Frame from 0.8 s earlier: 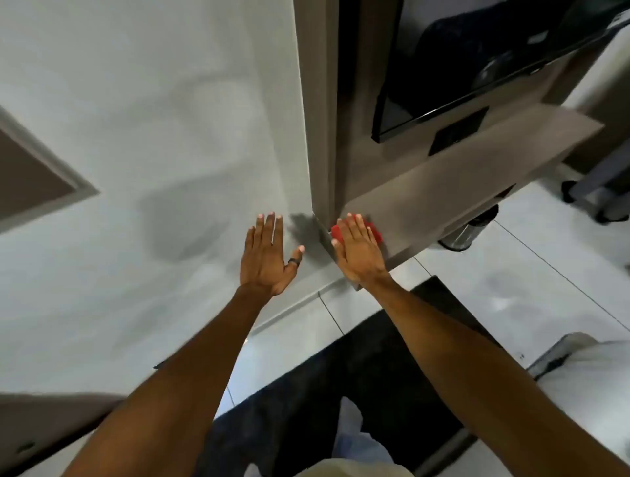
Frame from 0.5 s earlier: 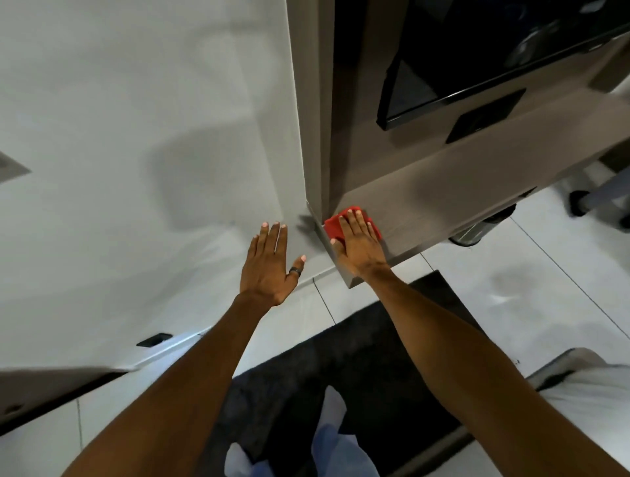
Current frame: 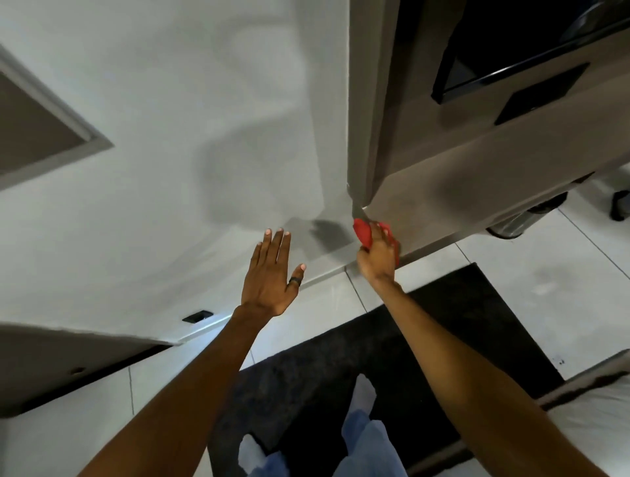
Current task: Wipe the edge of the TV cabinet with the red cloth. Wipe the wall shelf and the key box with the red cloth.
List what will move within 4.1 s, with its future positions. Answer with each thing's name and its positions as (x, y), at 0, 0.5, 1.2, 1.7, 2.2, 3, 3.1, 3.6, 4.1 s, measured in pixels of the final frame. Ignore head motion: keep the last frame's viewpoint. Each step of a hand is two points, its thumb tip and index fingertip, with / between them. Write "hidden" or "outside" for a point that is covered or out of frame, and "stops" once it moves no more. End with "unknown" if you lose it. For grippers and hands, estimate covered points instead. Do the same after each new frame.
red cloth: (374, 236) (74, 202) outside outside outside outside outside outside outside
left hand: (302, 264)/(283, 233) outside outside outside outside outside outside outside outside
right hand: (363, 247)/(371, 227) (53, 217)/(73, 173) outside outside outside outside outside outside outside

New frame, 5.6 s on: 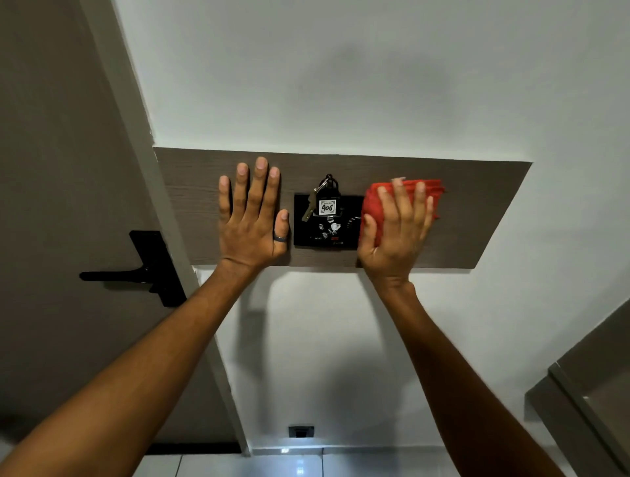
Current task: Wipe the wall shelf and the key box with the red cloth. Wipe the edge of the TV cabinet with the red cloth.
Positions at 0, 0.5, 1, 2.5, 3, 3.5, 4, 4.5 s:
red cloth: (401, 208) (341, 219) (346, 227) (356, 232) (381, 222) (386, 218) (512, 361) outside
left hand: (279, 206)/(263, 167) (279, 206)/(263, 165) (280, 207)/(265, 167) (279, 207)/(264, 168) (281, 208)/(267, 168) (279, 212)/(265, 173) (461, 386)/(450, 346) (611, 420)/(581, 378)
right hand: (372, 208)/(386, 183) (315, 236)/(322, 209) (316, 229)/(337, 206) (330, 244)/(334, 221) (348, 233)/(357, 209) (368, 237)/(361, 212) (509, 377)/(512, 354) outside

